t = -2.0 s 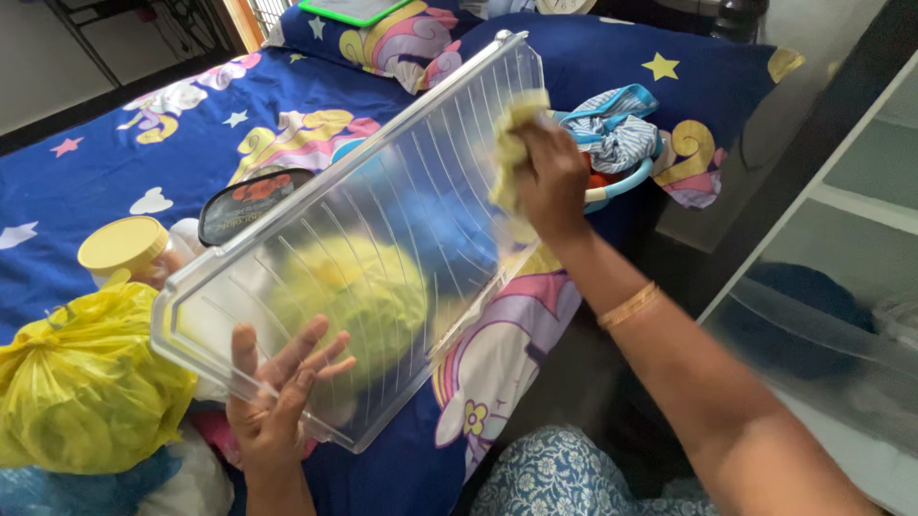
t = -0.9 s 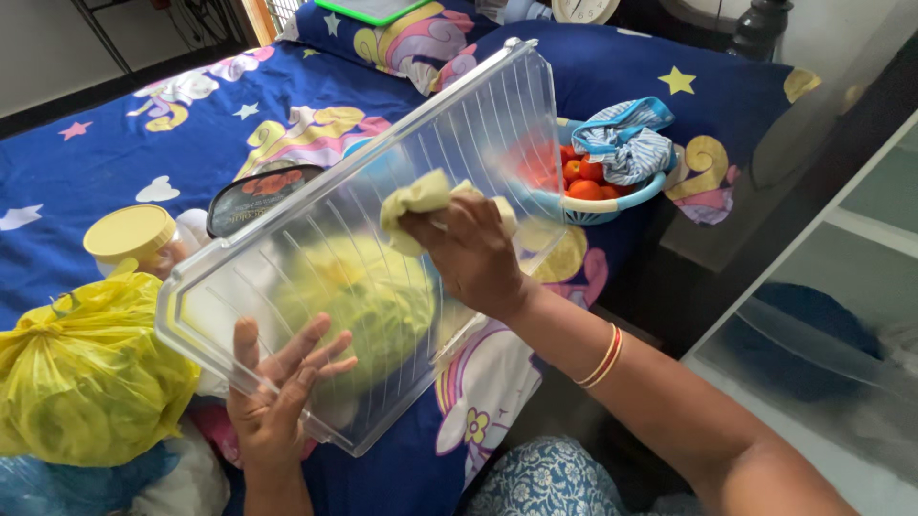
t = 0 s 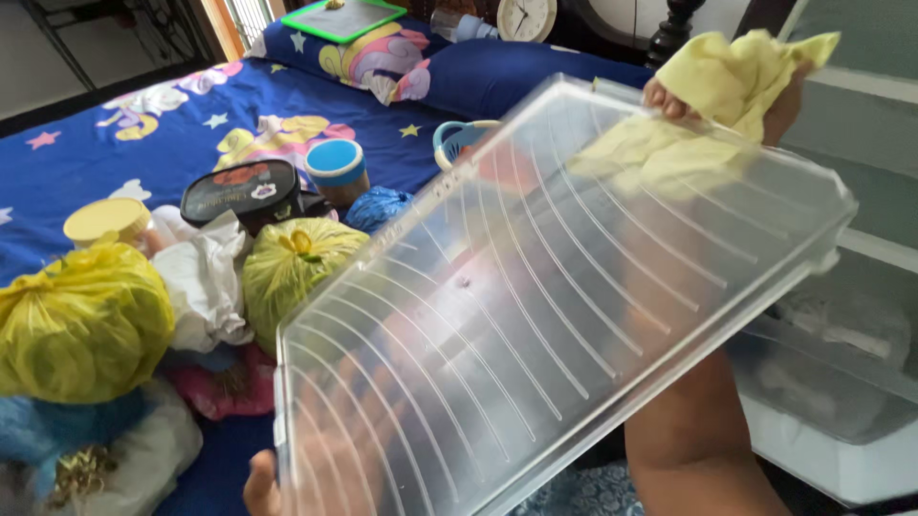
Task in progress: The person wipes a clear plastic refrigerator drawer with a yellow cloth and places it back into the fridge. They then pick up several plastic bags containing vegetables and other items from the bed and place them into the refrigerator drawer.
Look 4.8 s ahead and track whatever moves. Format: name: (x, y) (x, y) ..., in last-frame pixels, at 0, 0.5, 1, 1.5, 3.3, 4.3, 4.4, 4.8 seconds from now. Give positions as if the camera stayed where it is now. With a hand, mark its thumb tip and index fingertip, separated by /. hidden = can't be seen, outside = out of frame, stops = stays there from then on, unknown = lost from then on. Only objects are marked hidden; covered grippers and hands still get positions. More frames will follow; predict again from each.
clear plastic drawer cover: (531, 301) (232, 293) (272, 299) (284, 289) (323, 286) (301, 291) (299, 290) (299, 304)
yellow cloth: (710, 100) (541, 260) (484, 243) (433, 311) (239, 233) (386, 293) (308, 401) (414, 295)
left hand: (268, 455)/(296, 365) (224, 467)/(165, 398) (258, 460)/(201, 392) (268, 454)/(213, 387) (278, 460)/(239, 371) (231, 429)/(210, 362) (213, 429)/(206, 364) (193, 438)/(199, 371)
right hand: (769, 101)/(699, 89) (567, 228)/(555, 215) (475, 232)/(478, 217) (434, 317)/(428, 300) (240, 269)/(234, 247) (390, 336)/(388, 329) (324, 437)/(313, 421) (409, 333)/(414, 307)

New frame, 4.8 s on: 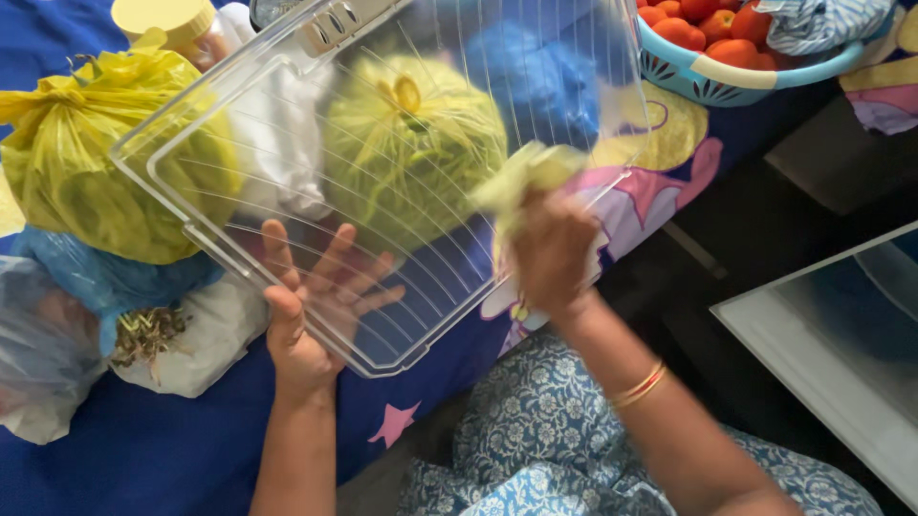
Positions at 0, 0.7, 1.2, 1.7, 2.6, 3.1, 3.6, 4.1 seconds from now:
clear plastic drawer cover: (394, 165) (404, 148) (574, 194) (657, 271) (442, 109) (387, 120) (410, 124) (400, 142)
yellow cloth: (526, 182) (381, 312) (772, 197) outside (859, 63) outside (371, 23) outside
left hand: (271, 298)/(276, 221) (282, 294)/(282, 225) (392, 374)/(397, 315) (431, 293)/(487, 318) (203, 211)/(208, 129) (231, 216)/(222, 131) (254, 227)/(245, 153) (265, 228)/(249, 146)
right hand: (509, 227)/(523, 197) (421, 320)/(412, 308) (872, 159)/(790, 129) outside (858, 62)/(865, 14) (543, 62)/(560, 12) (413, 83)/(381, 26) outside

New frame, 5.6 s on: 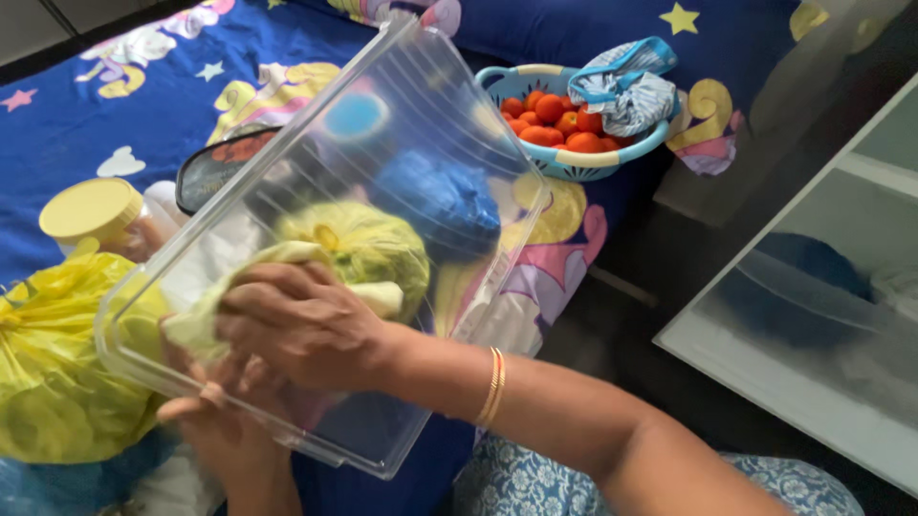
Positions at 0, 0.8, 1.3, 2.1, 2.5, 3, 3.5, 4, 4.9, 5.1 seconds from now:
clear plastic drawer cover: (337, 258) (333, 282) (308, 246) (395, 216) (665, 283) (767, 359) (856, 334) (906, 314) outside outside
yellow cloth: (265, 287) (466, 132) (543, 243) (523, 218) stops
left hand: (200, 384)/(173, 336) (237, 376)/(175, 327) (201, 385)/(129, 337) (179, 379)/(152, 308) (402, 309)/(409, 254) (553, 269)/(580, 217) (821, 271)/(795, 194) (848, 262)/(824, 202) (832, 251)/(834, 230) (812, 242)/(828, 244)
right hand: (257, 370)/(234, 321) (465, 157)/(474, 135) (544, 205)/(542, 205) (674, 250)/(604, 237) (811, 440)/(778, 360) outside/(883, 464) outside outside outside outside

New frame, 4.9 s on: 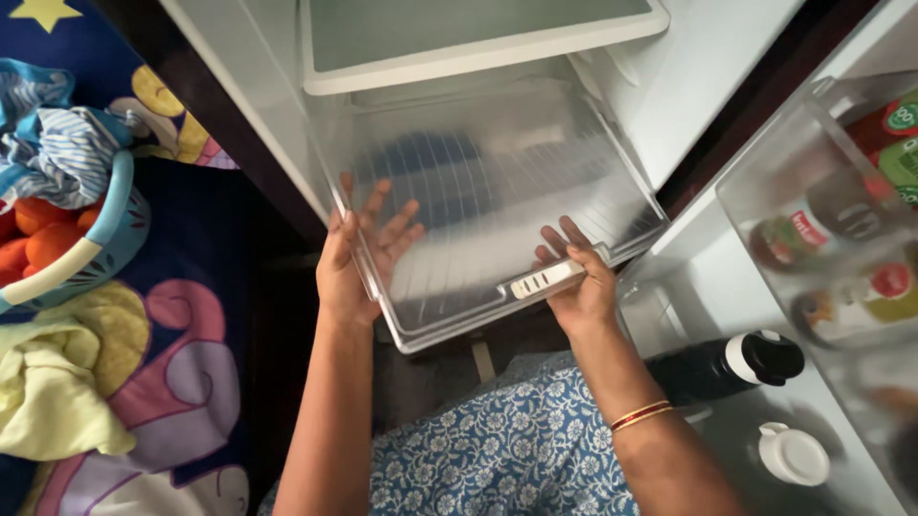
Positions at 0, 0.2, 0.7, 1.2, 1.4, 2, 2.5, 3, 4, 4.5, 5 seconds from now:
clear plastic drawer cover: (480, 208) (489, 194) (487, 194) (504, 203) (498, 216) (493, 224) (473, 174) (473, 170) (494, 217) (509, 204) (501, 195)
left hand: (347, 216)/(351, 176) (346, 198)/(374, 177) (343, 217)/(377, 195) (353, 230)/(393, 217) (354, 256)/(386, 238) (350, 258)/(371, 240) (321, 206)/(340, 188) (321, 219)/(341, 205) (380, 302)/(337, 267) (380, 281)/(350, 250) (377, 271)/(351, 252)
right hand: (573, 251)/(564, 220) (565, 244)/(562, 214) (572, 241)/(557, 213) (573, 255)/(561, 234) (579, 270)/(565, 248) (582, 269)/(575, 240) (541, 213)/(538, 188) (557, 208)/(543, 195) (580, 265)/(586, 246) (563, 259)/(572, 234) (549, 248)/(559, 224)

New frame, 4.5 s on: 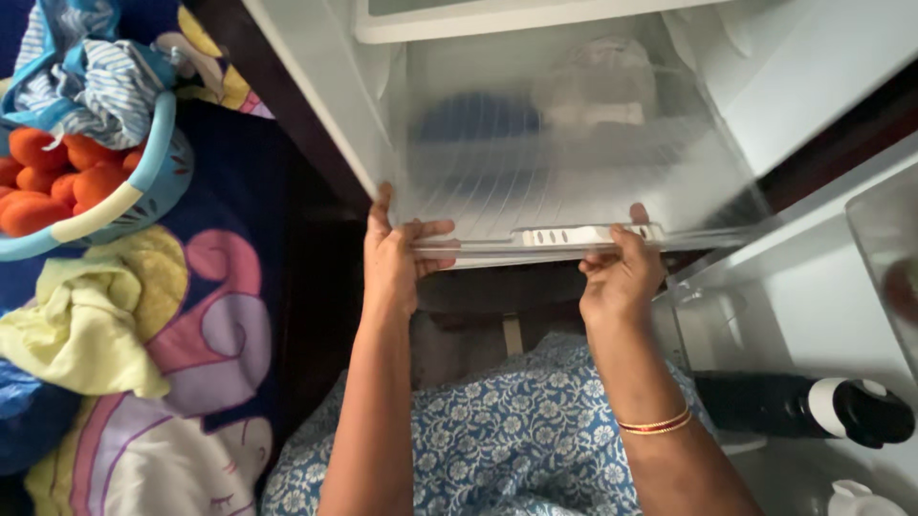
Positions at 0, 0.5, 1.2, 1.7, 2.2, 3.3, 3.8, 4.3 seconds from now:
clear plastic drawer cover: (567, 161) (558, 149) (528, 132) (522, 88) stops
left hand: (416, 231)/(387, 194) (414, 220)/(389, 195) (490, 253)/(436, 207) (489, 203)/(444, 145) (483, 210)/(436, 141) (459, 185)/(421, 133) (436, 204)/(421, 138) (231, 395)/(187, 357)
right hand: (621, 231)/(634, 203) (606, 217)/(620, 189) (586, 190)/(650, 180) (570, 156)/(619, 126) (573, 160)/(641, 122) (576, 160)/(624, 110) (568, 168)/(625, 113) (420, 267)/(417, 236)

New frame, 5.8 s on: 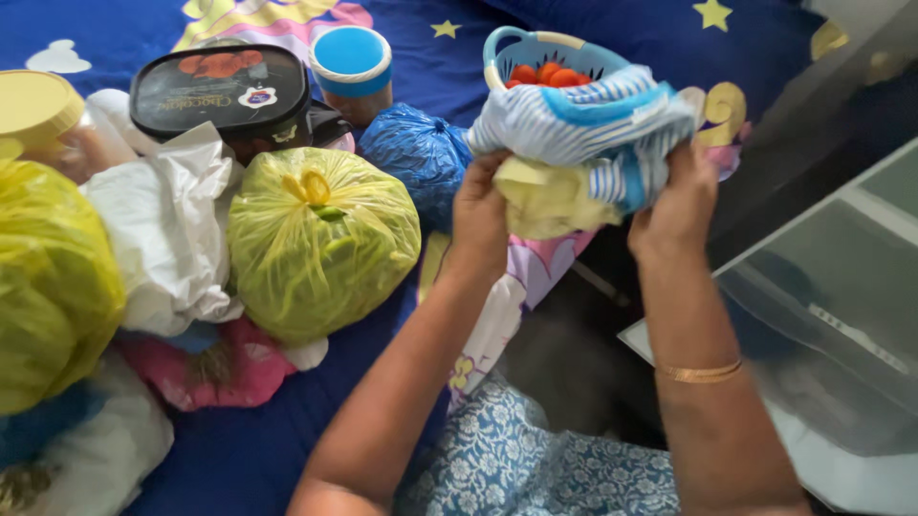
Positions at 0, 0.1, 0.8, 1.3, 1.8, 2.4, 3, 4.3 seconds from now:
yellow cloth: (548, 198) (529, 191) outside outside outside outside hidden hidden
blue and white striped cloth: (595, 126) (576, 138) (393, 313) (314, 403) (254, 428) stops
bright yellow knotted bag of vegetables: (43, 280) (43, 280) (43, 280) (43, 280) (27, 245) (40, 159) (718, 325) (632, 222)
left hand: (518, 177)/(517, 154) (499, 177)/(505, 149) outside outside (91, 307)/outside outside (709, 370)/(684, 270) (606, 341)/(525, 248)
right hand: (676, 129)/(665, 105) (657, 164)/(634, 137) (415, 292)/(406, 270) (335, 438)/(285, 419) (270, 510)/(232, 441) (475, 353)/(438, 305) (764, 368)/(754, 316) (669, 287)/(701, 236)

